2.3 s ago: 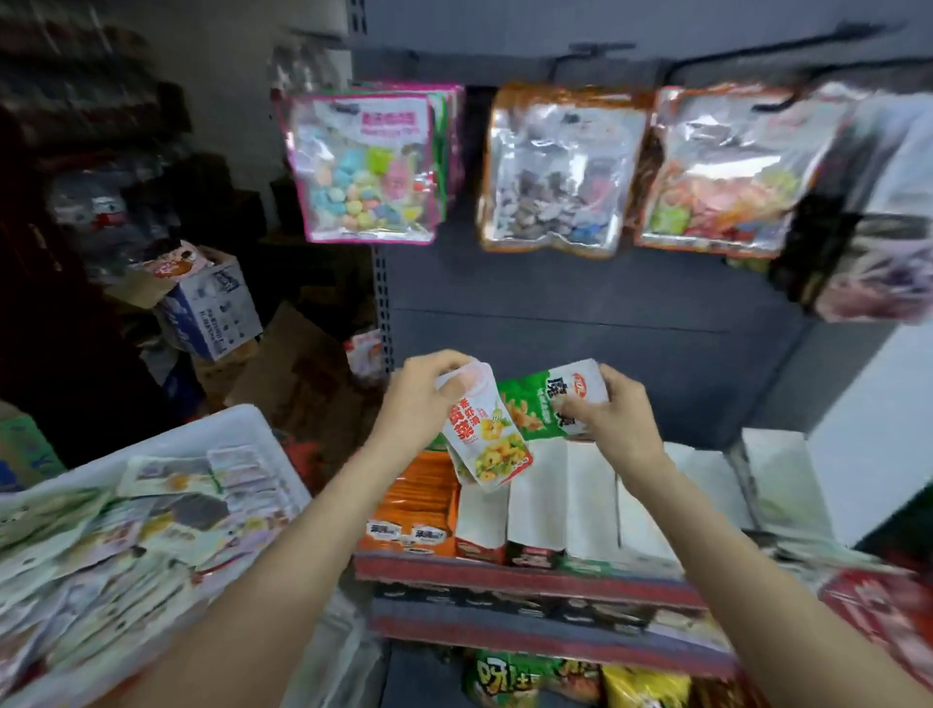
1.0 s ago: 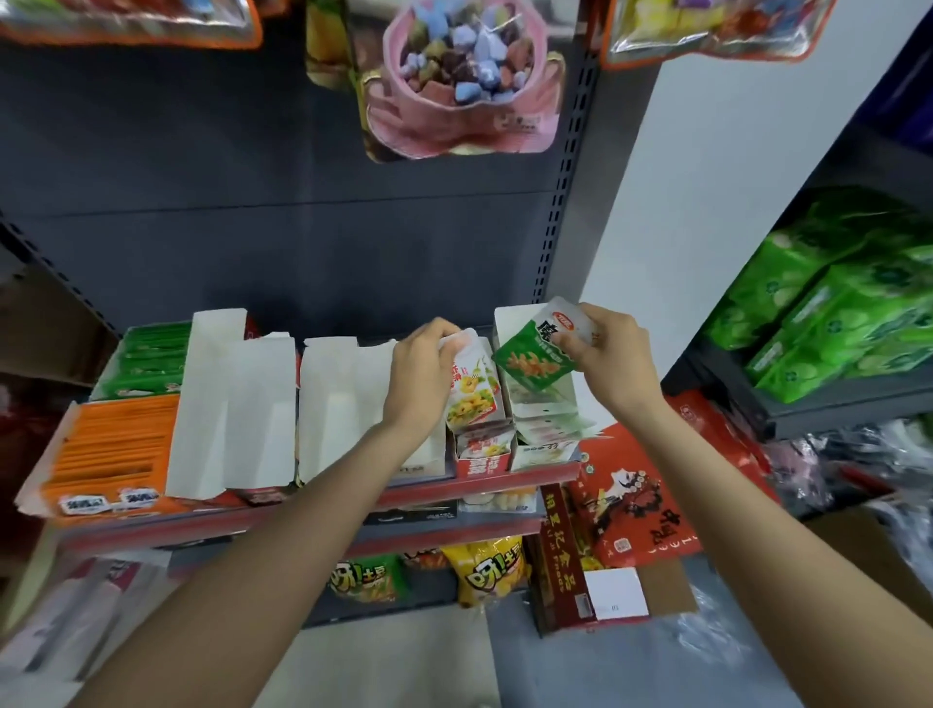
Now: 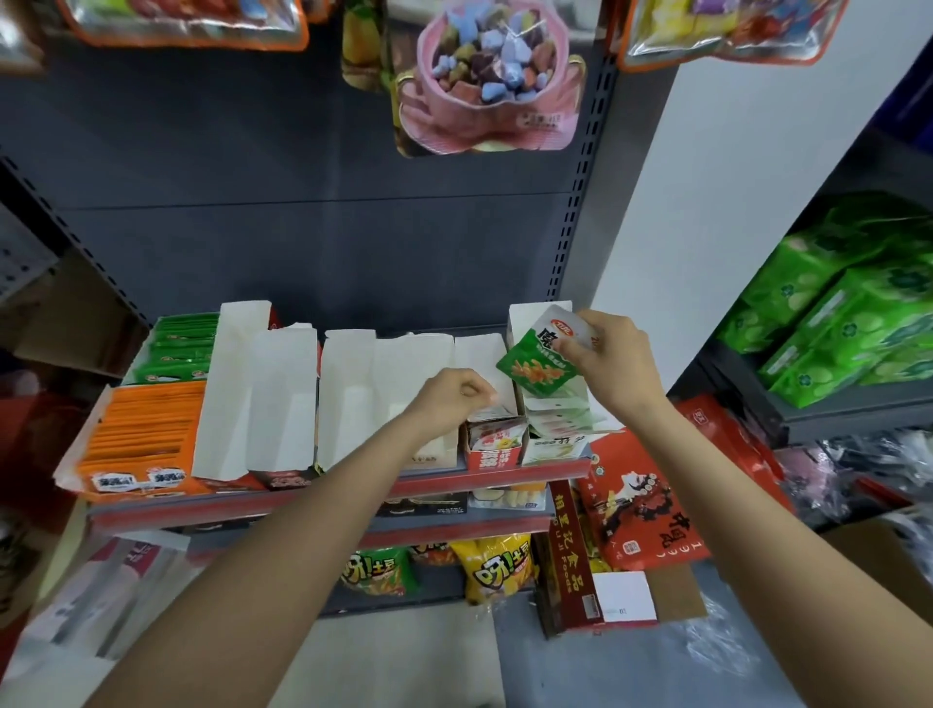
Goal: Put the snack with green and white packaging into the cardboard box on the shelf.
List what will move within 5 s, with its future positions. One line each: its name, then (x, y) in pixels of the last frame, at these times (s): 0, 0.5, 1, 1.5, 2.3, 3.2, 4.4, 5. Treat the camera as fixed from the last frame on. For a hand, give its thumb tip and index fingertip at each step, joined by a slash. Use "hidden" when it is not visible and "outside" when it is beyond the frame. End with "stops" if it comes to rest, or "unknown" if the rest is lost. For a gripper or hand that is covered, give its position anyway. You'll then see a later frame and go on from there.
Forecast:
green and white konjac snack packet: (544, 353) (355, 387) (345, 442) (341, 454) stops
bunch of pale green bamboo shoot packets: hidden hidden hidden hidden outside outside (268, 373) (593, 298)
left hand: (495, 394)/(494, 397) (323, 395)/(321, 396) (315, 445)/(308, 452) (302, 459)/(311, 440) outside outside (338, 372)/(322, 338) (578, 327)/(569, 283)
right hand: (560, 336)/(553, 339) (353, 368)/(347, 377) (336, 422)/(338, 435) (331, 457)/(329, 431) outside outside (346, 320)/(346, 307) (591, 345)/(592, 308)

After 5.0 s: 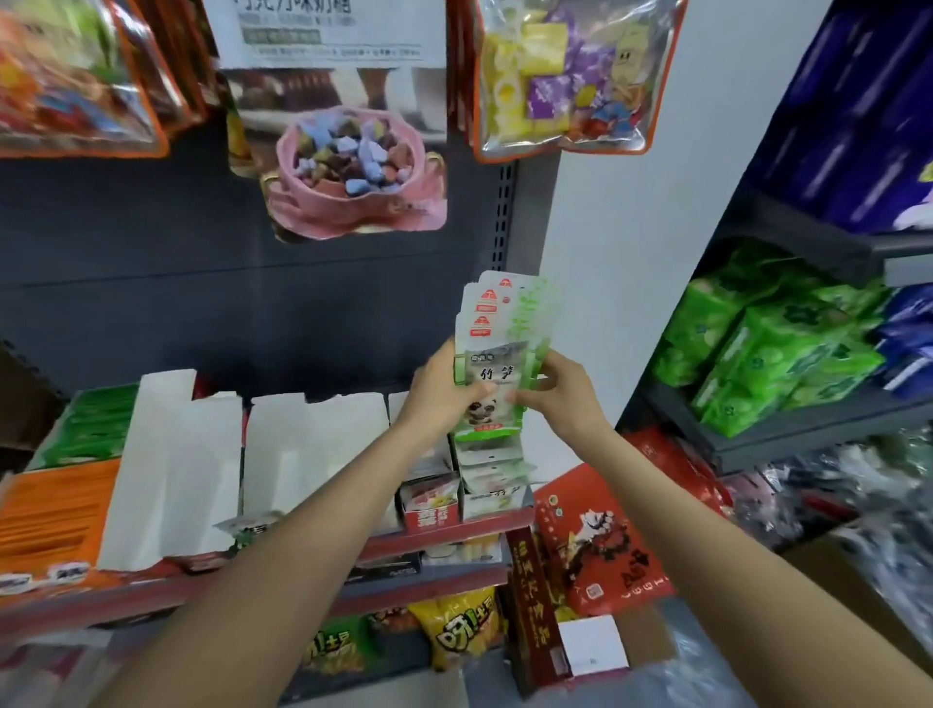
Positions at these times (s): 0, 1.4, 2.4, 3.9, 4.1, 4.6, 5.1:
bunch of pale green bamboo shoot packets: (496, 358) (490, 447) (468, 459) stops
left hand: (495, 381)/(484, 339) (465, 415)/(474, 410) outside outside outside outside outside
right hand: (511, 397)/(508, 362) (506, 421)/(493, 414) outside outside outside outside outside

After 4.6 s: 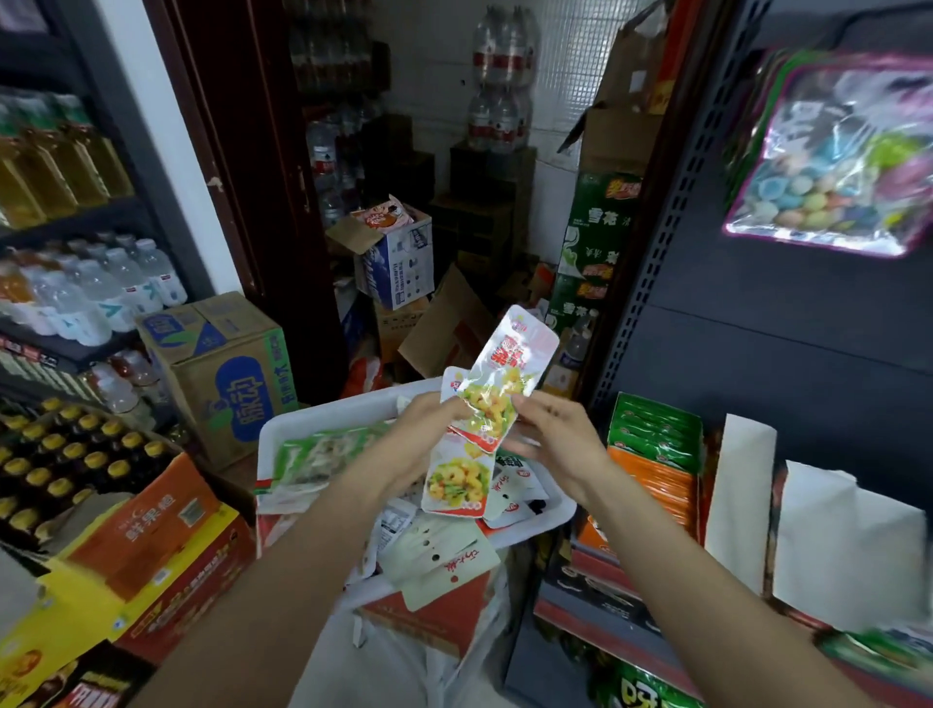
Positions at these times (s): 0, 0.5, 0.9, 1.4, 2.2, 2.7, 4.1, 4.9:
bunch of white and red snack packets: (483, 409) (687, 455) outside outside outside outside hidden hidden
bunch of green and white konjac snack packets: hidden (493, 441) (493, 441) hidden hidden hidden (490, 438) (437, 464)
left hand: (475, 408)/(488, 410) (695, 439)/(687, 423) outside outside outside outside (449, 432)/(443, 431) (426, 430)/(408, 416)
right hand: (511, 398)/(494, 404) (695, 458)/(700, 443) outside outside outside outside (525, 456)/(526, 432) (473, 469)/(436, 458)

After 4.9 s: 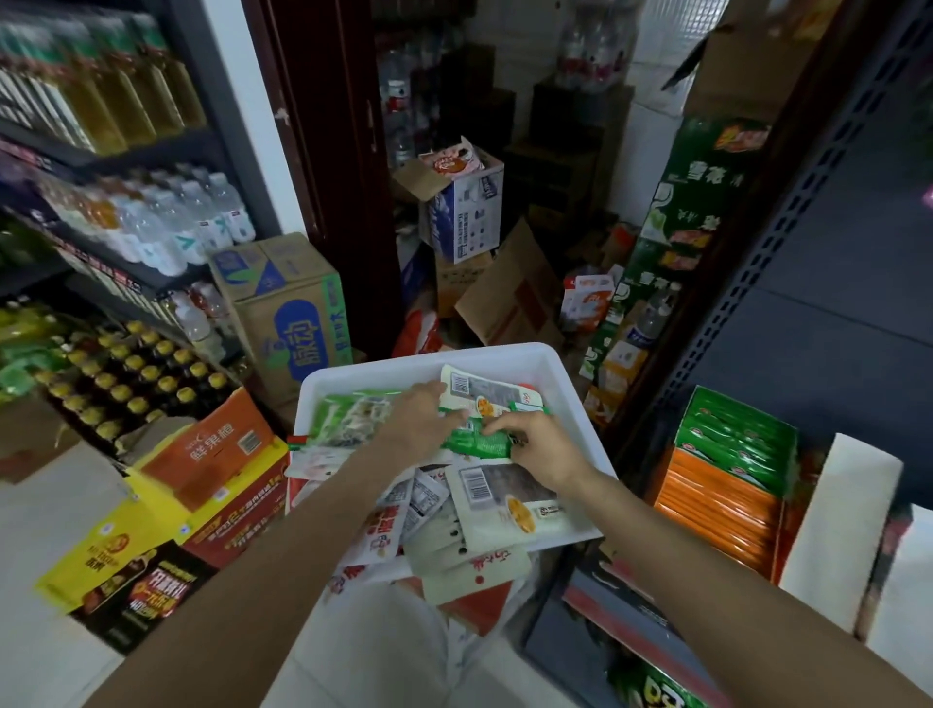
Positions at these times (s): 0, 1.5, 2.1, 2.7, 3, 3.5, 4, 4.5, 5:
bunch of green and white konjac snack packets: (478, 439) (474, 368) outside outside outside outside outside outside outside
bunch of cream enoki mushroom packets: (506, 504) (506, 504) (506, 504) (506, 504) (506, 504) (506, 504) (506, 504) (506, 504) (516, 479)
left hand: (469, 407)/(451, 388) (475, 389)/(473, 369) outside/(912, 489) outside outside outside outside outside (484, 456)/(482, 430)
right hand: (515, 455)/(476, 437) (526, 394)/(494, 371) outside outside outside outside outside outside (555, 489)/(563, 457)

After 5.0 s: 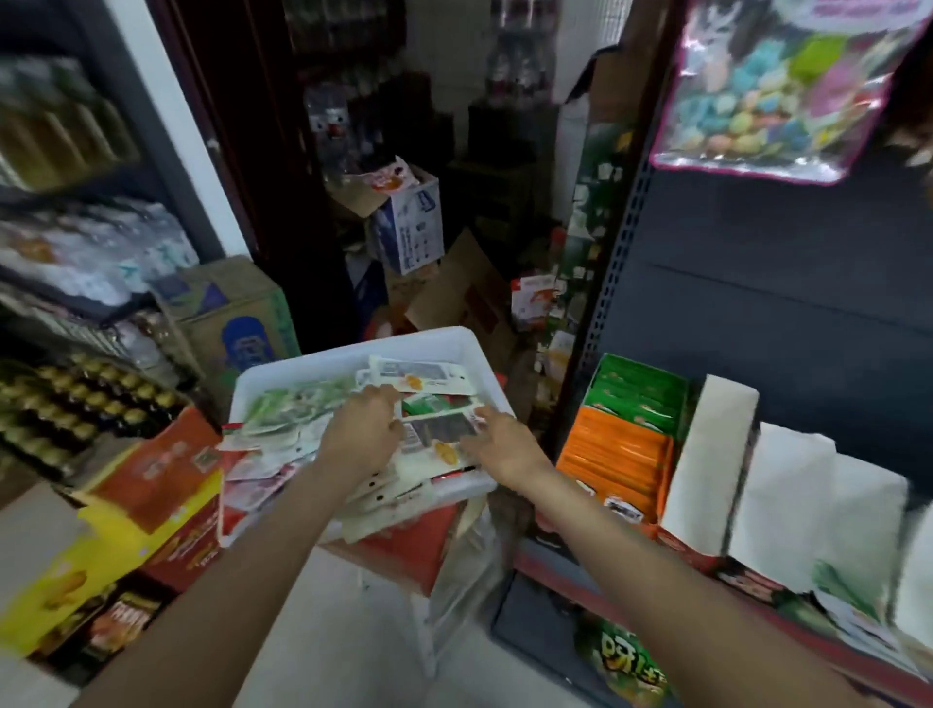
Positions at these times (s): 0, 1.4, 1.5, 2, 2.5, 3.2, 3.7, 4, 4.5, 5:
bunch of cream enoki mushroom packets: (434, 441) (384, 384) (405, 401) (485, 388) (788, 435) outside outside outside outside outside
left hand: (395, 417)/(395, 397) (355, 393)/(352, 381) (390, 404)/(393, 382) (484, 414)/(496, 398) (754, 435)/(781, 427) outside outside outside outside outside
right hand: (456, 437)/(469, 414) (414, 383)/(413, 389) (399, 373)/(396, 398) (524, 376)/(511, 390) (861, 501)/(832, 462) outside outside outside outside outside

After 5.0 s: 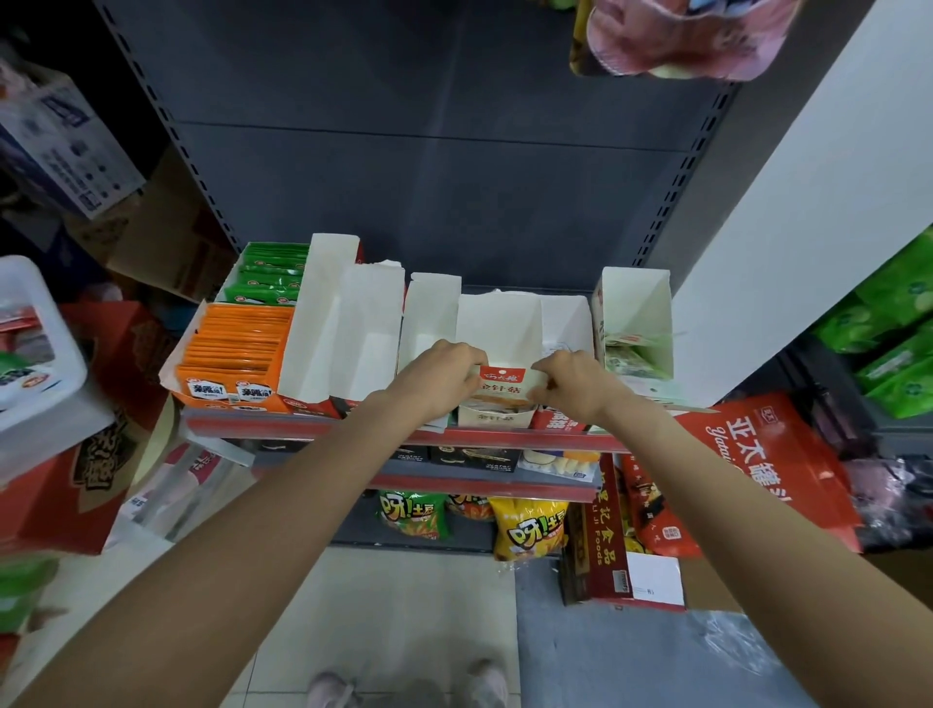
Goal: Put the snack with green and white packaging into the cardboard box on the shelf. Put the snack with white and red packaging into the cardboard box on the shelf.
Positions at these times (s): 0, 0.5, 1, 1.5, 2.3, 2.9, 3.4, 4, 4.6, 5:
bunch of green and white bamboo shoot packets: outside outside outside outside outside outside outside outside (48, 262) (3, 272)
left hand: (478, 376)/(483, 375) (485, 375)/(492, 367) (473, 361)/(481, 355) (43, 328)/(64, 327) outside outside outside outside outside outside
right hand: (526, 388)/(523, 381) (526, 377)/(518, 373) (513, 356)/(503, 353) (151, 330)/(143, 311) outside outside outside outside outside outside

